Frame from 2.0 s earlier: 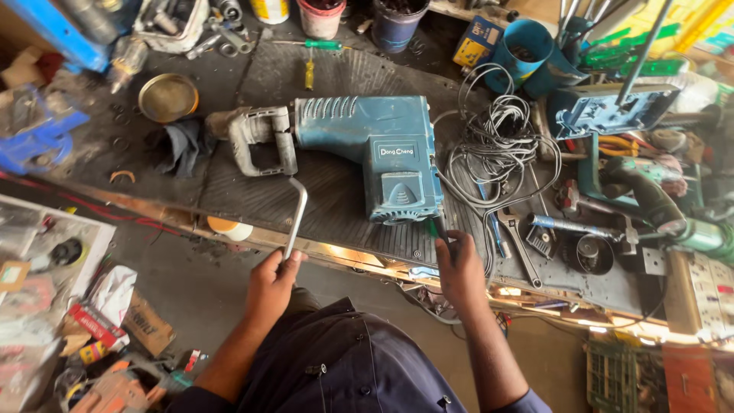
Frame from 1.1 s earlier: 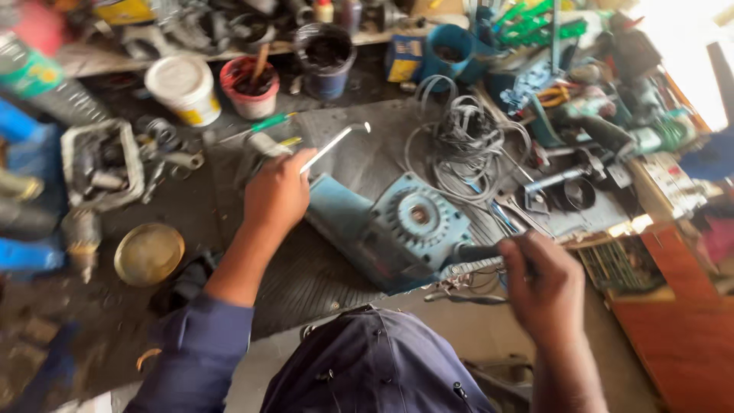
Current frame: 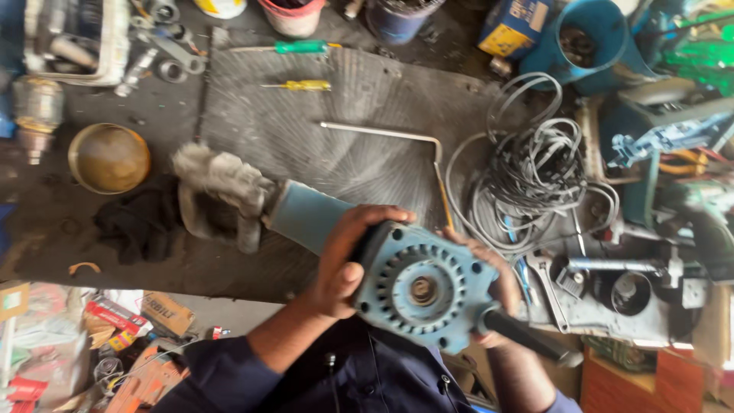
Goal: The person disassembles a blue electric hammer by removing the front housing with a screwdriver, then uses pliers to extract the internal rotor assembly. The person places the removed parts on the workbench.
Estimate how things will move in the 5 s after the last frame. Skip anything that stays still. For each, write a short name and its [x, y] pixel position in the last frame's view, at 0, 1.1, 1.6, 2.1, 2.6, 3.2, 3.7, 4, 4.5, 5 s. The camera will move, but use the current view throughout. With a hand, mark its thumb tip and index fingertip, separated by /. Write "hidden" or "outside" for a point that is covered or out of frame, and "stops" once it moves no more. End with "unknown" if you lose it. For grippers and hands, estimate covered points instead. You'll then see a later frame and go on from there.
blue electric demolition hammer: [350, 247] [360, 274] [374, 271] [364, 244] [358, 237] [362, 249] [362, 250] [365, 250] [362, 251] [357, 255]
green-handled screwdriver: [292, 47] [363, 68] [591, 408] [570, 386] [549, 363] hidden hidden hidden hidden [538, 388]
left hand: [352, 270]/[396, 214] [307, 103]/[305, 99] [491, 364]/[490, 336] [449, 333]/[457, 334] [444, 330]/[468, 342] [463, 352]/[484, 336] [456, 328]/[499, 306] [466, 337]/[507, 308] [457, 336]/[483, 315] [458, 336]/[471, 321]
right hand: [471, 339]/[468, 250] outside outside/[563, 399] outside outside/[514, 404] outside outside/[482, 389] outside outside outside/[531, 377]

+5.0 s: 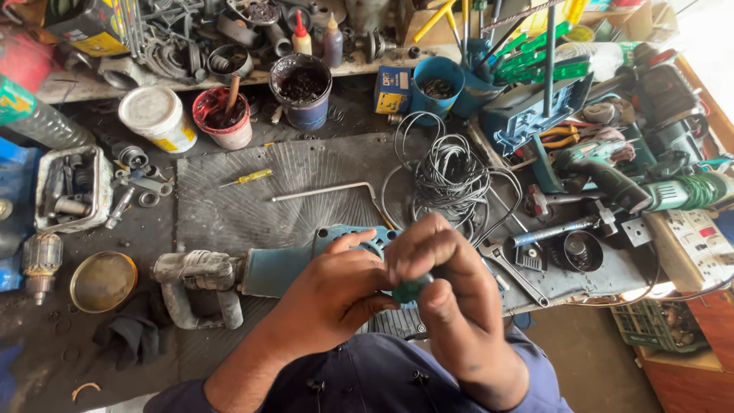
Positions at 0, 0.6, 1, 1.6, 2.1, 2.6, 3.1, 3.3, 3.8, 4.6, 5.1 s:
green-handled screwdriver: [409, 287] [436, 292] [423, 290] [410, 307] [445, 330] [419, 303] [413, 303] [408, 294] [419, 284] [353, 266] [287, 277]
left hand: [393, 306]/[397, 290] [395, 311]/[392, 298] [383, 296]/[384, 276] [438, 334]/[413, 288] [436, 350]/[467, 321] [411, 328]/[442, 279] [422, 344]/[404, 296] [407, 326]/[406, 309] [415, 311]/[403, 301] [380, 298]/[377, 284] [315, 299]/[310, 287]
right hand: [441, 301]/[406, 283] [472, 275]/[422, 304] [461, 295]/[411, 295] [414, 320]/[425, 280] [426, 328]/[410, 287] [402, 307]/[405, 298] [394, 313]/[402, 301] [395, 309]/[398, 302] [401, 303]/[404, 295] [384, 319]/[400, 292] [394, 324]/[406, 316]

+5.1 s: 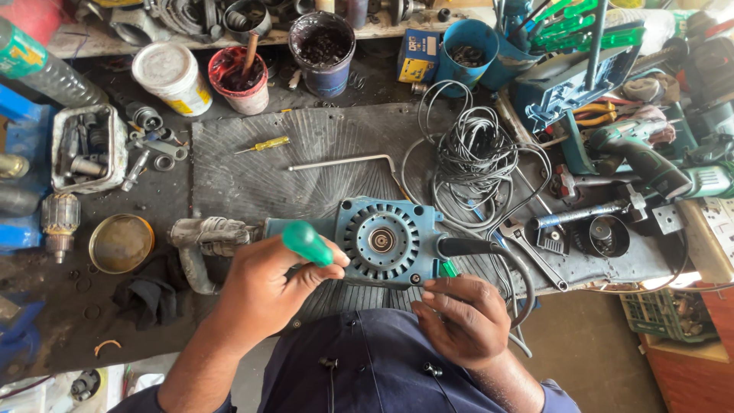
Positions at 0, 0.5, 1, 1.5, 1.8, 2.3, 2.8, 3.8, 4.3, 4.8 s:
blue electric demolition hammer: [342, 239] [342, 239] [342, 239] [342, 239] [342, 239] [342, 239] [303, 243] [313, 237] [312, 242] [309, 242]
green-handled screwdriver: [310, 245] [347, 241] [370, 284] [360, 270] [331, 291] [351, 274] [344, 274] [322, 271] [348, 274] [369, 276]
left hand: [338, 269]/[333, 257] [350, 272]/[343, 261] [339, 283]/[354, 263] [339, 285]/[348, 263] [333, 289]/[342, 270] [343, 277]/[352, 264] [374, 291]/[372, 196] [385, 292]/[386, 231] [384, 275]/[390, 253] [378, 293]/[375, 214]
right hand: [415, 299]/[429, 292] [419, 302]/[423, 294] [421, 309]/[425, 284] [419, 273]/[416, 256] [422, 283]/[418, 268] [410, 322]/[401, 245] [327, 280]/[318, 276] [342, 244]/[326, 266] [342, 273]/[347, 276] [389, 238]/[361, 269]

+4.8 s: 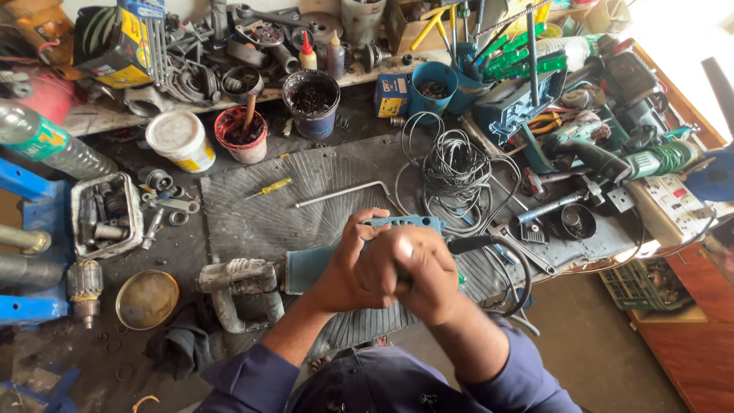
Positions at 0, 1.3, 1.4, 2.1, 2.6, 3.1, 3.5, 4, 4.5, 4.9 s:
blue electric demolition hammer: [329, 266] [352, 248] [352, 248] [352, 248] [352, 248] [352, 248] [352, 248] [360, 240] [355, 250] [349, 249]
green-handled screwdriver: [401, 275] [392, 270] [388, 270] [385, 275] [384, 280] [377, 267] stops
left hand: [398, 300]/[384, 232] [391, 289]/[417, 249] [396, 287]/[422, 246] [372, 304]/[416, 260] [363, 304]/[394, 237] [380, 281]/[403, 239] [388, 283]/[403, 227] [416, 292]/[441, 244] [386, 286]/[404, 223] [375, 296]/[390, 235]
right hand: [413, 242]/[393, 272] [372, 285]/[379, 273] [374, 284]/[378, 272] [366, 290]/[371, 278] [368, 286]/[367, 262] [367, 281]/[373, 268] [368, 287]/[372, 267] [379, 295]/[380, 268] [370, 290]/[371, 269] [371, 290]/[373, 271]

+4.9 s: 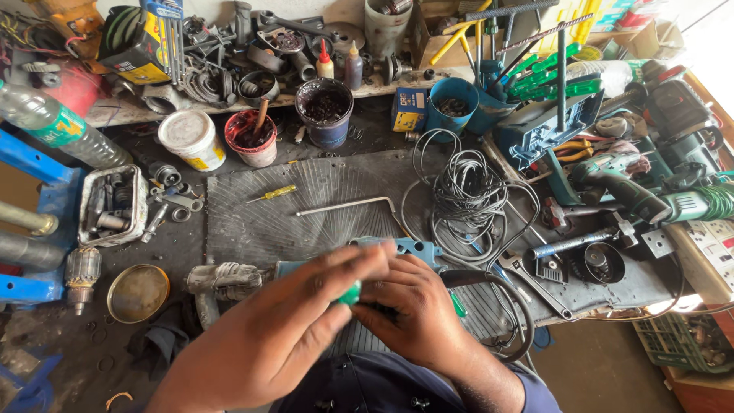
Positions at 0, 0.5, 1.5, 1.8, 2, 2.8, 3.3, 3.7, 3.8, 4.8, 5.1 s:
blue electric demolition hammer: [338, 270] [351, 259] [347, 275] [337, 285] [333, 283] [340, 285] [348, 295] [352, 299] [352, 297] [320, 284] [321, 284]
green-handled screwdriver: [347, 294] [356, 306] [356, 292] [319, 256] [302, 222] [356, 223] [359, 234] [365, 238] [365, 231] hidden hidden
left hand: [345, 330]/[363, 266] [369, 334]/[382, 276] [348, 336]/[361, 269] [324, 269]/[311, 213] [309, 234]/[275, 179] [361, 245]/[371, 199] [350, 245]/[363, 199] [363, 255]/[365, 183] [361, 256]/[365, 191] [384, 303]/[393, 235] [385, 300]/[389, 227]
right hand: [354, 318]/[357, 297] [355, 321]/[358, 303] [349, 317]/[355, 299] [400, 300]/[402, 230] [402, 294]/[412, 230] [403, 302]/[408, 242] [409, 320]/[418, 264] [410, 327]/[426, 285] [408, 321]/[418, 286] [395, 216]/[384, 241] [360, 225]/[376, 257]

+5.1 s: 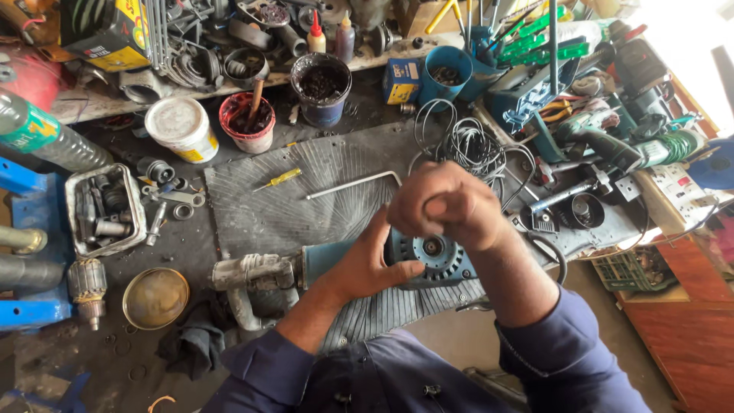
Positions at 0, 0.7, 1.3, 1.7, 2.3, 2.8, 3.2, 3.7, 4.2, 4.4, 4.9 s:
left hand: [420, 268]/[411, 200] [416, 263]/[412, 208] [415, 260]/[406, 196] [406, 256]/[395, 199] [404, 256]/[399, 190] [389, 256]/[386, 191] [391, 254]/[388, 204] [381, 259]/[379, 209] [380, 251]/[373, 196] [379, 252]/[374, 199] [385, 253]/[381, 198]
right hand: [430, 201]/[434, 229] [435, 155]/[417, 160] [417, 153]/[425, 192] [409, 172]/[395, 203] [413, 140]/[398, 166] [404, 161]/[390, 173] [413, 144]/[393, 162] [390, 160]/[375, 177] [376, 163]/[379, 195] [401, 149]/[385, 167] [418, 141]/[406, 168]

